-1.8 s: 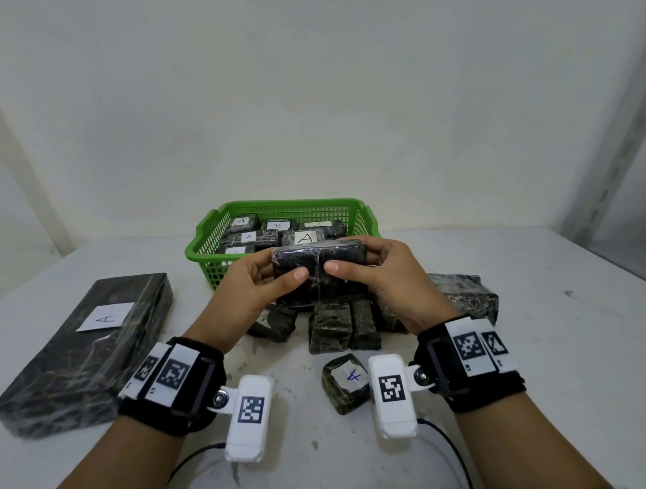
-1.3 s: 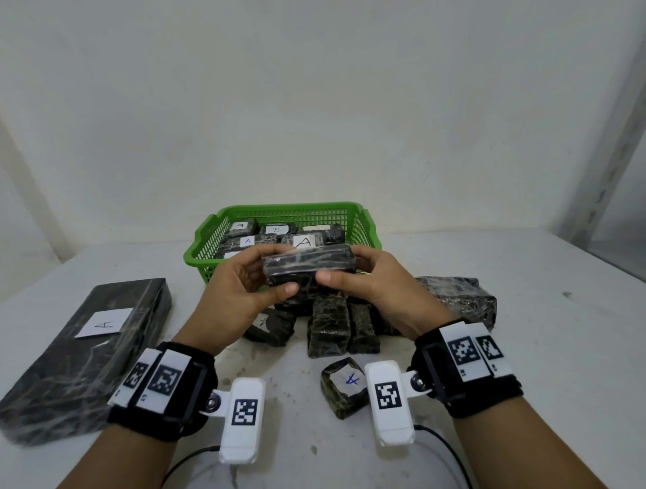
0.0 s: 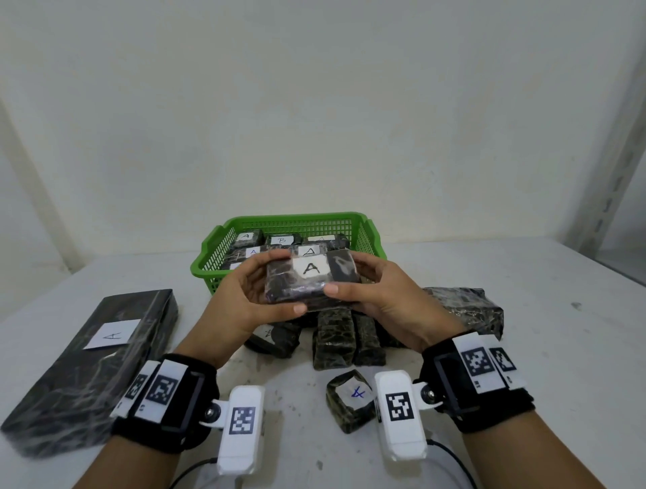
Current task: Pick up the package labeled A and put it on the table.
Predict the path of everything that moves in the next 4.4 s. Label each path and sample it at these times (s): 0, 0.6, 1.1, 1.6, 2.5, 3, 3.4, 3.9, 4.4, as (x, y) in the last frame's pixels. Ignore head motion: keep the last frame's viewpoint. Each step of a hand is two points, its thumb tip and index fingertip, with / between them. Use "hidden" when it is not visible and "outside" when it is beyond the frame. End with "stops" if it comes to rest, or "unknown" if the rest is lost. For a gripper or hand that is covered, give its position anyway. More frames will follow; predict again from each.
black wrapped package with black A label: (311, 277) (322, 301) (317, 291) (316, 272) (307, 284) (309, 283) (308, 277) (314, 282) (304, 276)
left hand: (304, 316)/(291, 259) (303, 296)/(307, 270) (296, 294)/(301, 263) (300, 305)/(289, 267) (304, 292)/(307, 272) (301, 317)/(289, 251) (293, 288)/(284, 251) (305, 296)/(301, 258) (297, 301)/(292, 252)
right hand: (324, 292)/(330, 260) (323, 279)/(326, 277) (330, 285)/(331, 263) (338, 257)/(316, 266) (310, 296)/(320, 261) (323, 269)/(309, 277) (322, 283)/(322, 257) (326, 283)/(327, 253) (324, 304)/(323, 247)

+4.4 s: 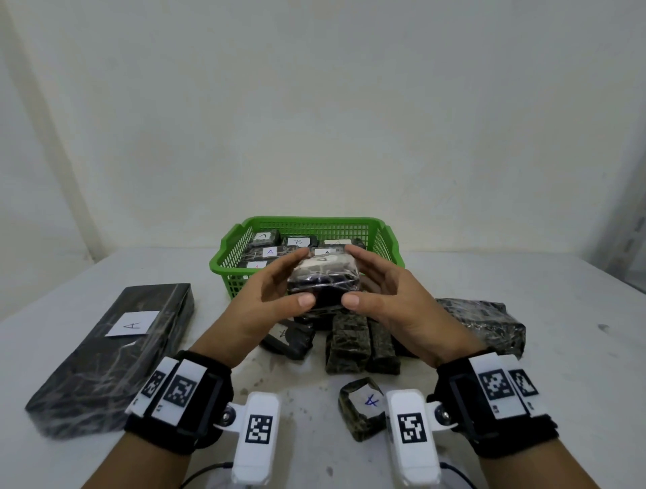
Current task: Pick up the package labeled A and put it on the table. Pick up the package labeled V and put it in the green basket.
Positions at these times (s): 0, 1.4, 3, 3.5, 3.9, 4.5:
black wrapped package with black A label: (324, 279) (431, 267) (584, 302) stops
left hand: (318, 304)/(312, 254) (401, 243)/(412, 255) (575, 276)/(546, 274) (439, 246)/(417, 222) (304, 287)/(304, 258) (272, 351)/(280, 323)
right hand: (344, 308)/(344, 251) (452, 246)/(445, 259) (633, 272)/outside (474, 244)/(498, 213) (310, 290)/(335, 239) (294, 359)/(296, 329)

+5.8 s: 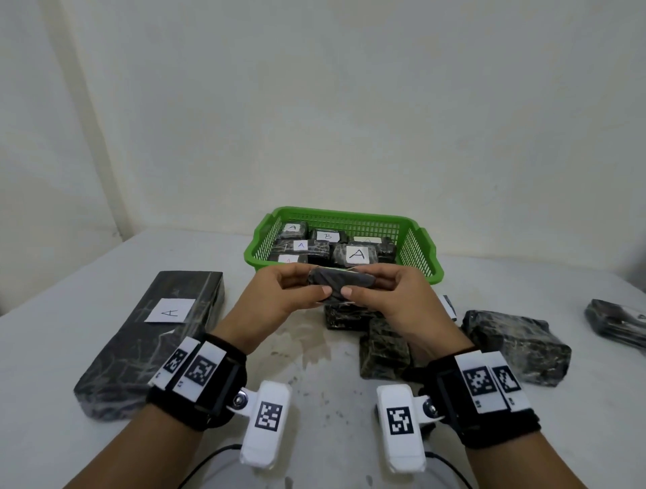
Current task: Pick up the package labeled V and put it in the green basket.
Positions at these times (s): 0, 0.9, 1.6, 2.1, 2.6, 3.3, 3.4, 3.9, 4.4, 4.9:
small dark package with red-lettered label: (340, 280) (352, 285) (351, 302) (339, 288) (342, 291) (341, 292) (341, 292) (331, 282) (339, 284) (344, 301)
left hand: (322, 293)/(328, 275) (335, 296)/(337, 275) (341, 327)/(346, 280) (333, 313)/(333, 269) (333, 314)/(334, 270) (334, 312)/(337, 276) (333, 310)/(336, 275) (323, 304)/(322, 270) (329, 312)/(328, 265) (339, 326)/(343, 281)
right hand: (343, 291)/(350, 273) (357, 291)/(360, 274) (351, 298)/(351, 284) (349, 298)/(350, 278) (348, 297)/(349, 279) (343, 288)/(343, 281) (337, 290)/(339, 280) (345, 291)/(345, 280) (351, 282)/(349, 267) (336, 297)/(340, 282)

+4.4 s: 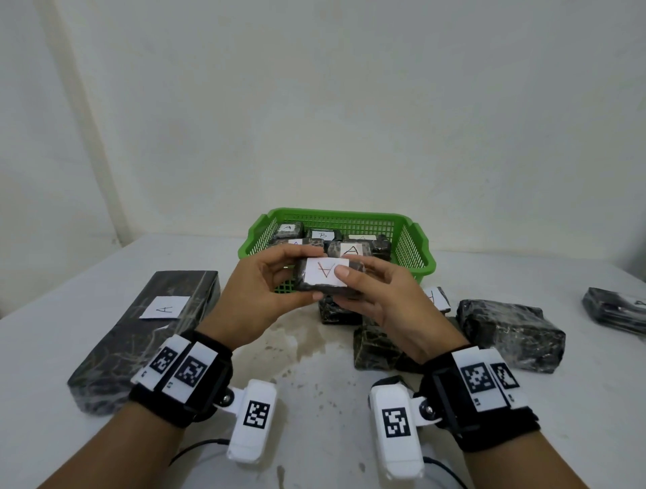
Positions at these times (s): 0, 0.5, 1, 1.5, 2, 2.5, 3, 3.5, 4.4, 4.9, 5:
small dark package with red-lettered label: (329, 274) (334, 291) (328, 277) (326, 268) (325, 281) (326, 285) (329, 285) (329, 278) (321, 283) (340, 270) (340, 273)
left hand: (319, 301)/(317, 255) (329, 314)/(332, 269) (320, 302)/(318, 256) (321, 294)/(314, 258) (330, 305)/(329, 272) (331, 306)/(330, 276) (335, 322)/(331, 263) (322, 298)/(319, 258) (318, 298)/(325, 260) (299, 281)/(320, 248) (315, 269)/(322, 251)
right hand: (339, 271)/(340, 258) (326, 287)/(331, 273) (344, 270)/(344, 259) (343, 262)/(336, 253) (322, 284)/(319, 278) (322, 281)/(323, 281) (337, 280)/(335, 270) (336, 264)/(323, 274) (326, 275)/(325, 260) (352, 269)/(354, 250) (351, 271)/(355, 251)

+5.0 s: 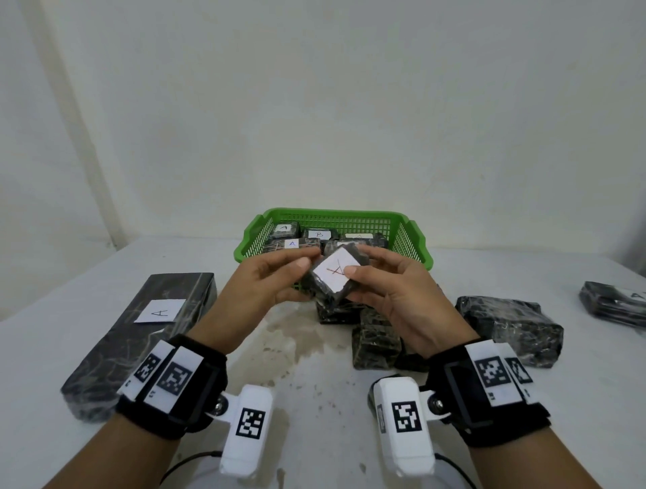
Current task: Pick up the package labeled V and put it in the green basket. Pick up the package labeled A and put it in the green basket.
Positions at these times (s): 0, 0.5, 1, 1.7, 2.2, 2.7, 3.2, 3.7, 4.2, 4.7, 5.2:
small dark package with red-lettered label: (337, 272) (316, 267) (340, 240) (318, 258) (321, 264) hidden hidden hidden hidden hidden hidden
mottled olive package with red A label: (374, 342) (374, 342) (374, 342) (374, 342) (374, 342) (374, 342) (374, 342) (378, 341) (383, 326) (360, 285) (351, 278)
left hand: (311, 268)/(318, 250) (310, 262)/(300, 244) (287, 222)/(281, 225) (254, 247)/(252, 246) (255, 247)/(253, 245) (256, 247)/(253, 245) (275, 229)/(264, 212) (381, 316)/(374, 285) (395, 349)/(376, 332) (350, 291)/(347, 268) (333, 286)/(331, 262)
right hand: (348, 270)/(352, 249) (327, 275)/(339, 267) (348, 235)/(348, 238) (320, 255)/(342, 257) (329, 265)/(343, 267) (328, 260)/(345, 263) (349, 246)/(363, 219) (400, 343)/(384, 292) (388, 343)/(383, 310) (367, 285)/(372, 277) (359, 281)/(357, 276)

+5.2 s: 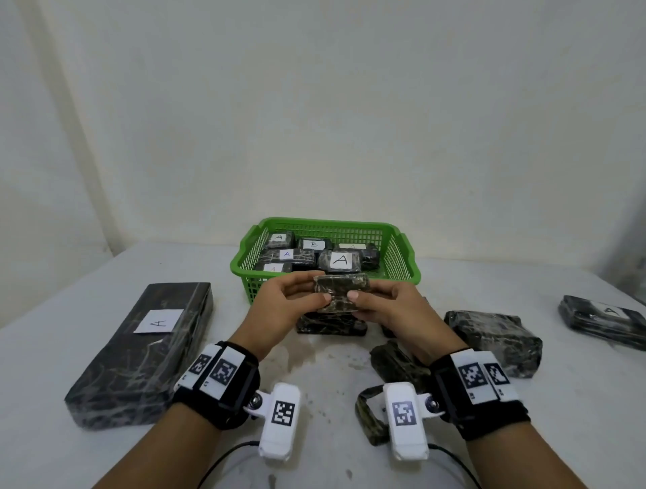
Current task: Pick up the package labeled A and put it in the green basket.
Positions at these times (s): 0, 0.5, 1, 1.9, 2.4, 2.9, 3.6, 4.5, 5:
mottled olive package with red A label: (342, 292) (349, 302) (353, 302) (355, 299) (355, 304) (353, 289) (356, 301) (355, 292) (357, 299)
left hand: (326, 300)/(324, 276) (340, 310)/(338, 285) (343, 311)/(341, 277) (346, 324)/(345, 276) (349, 326)/(347, 282) (345, 310)/(336, 259) (346, 325)/(344, 278) (346, 314)/(341, 272) (345, 323)/(344, 277)
right hand: (350, 295)/(349, 289) (351, 299)/(353, 290) (354, 303)/(356, 286) (358, 297)/(356, 286) (357, 305)/(356, 286) (362, 306)/(368, 265) (365, 303)/(360, 294) (363, 316)/(363, 277) (361, 294)/(358, 281)

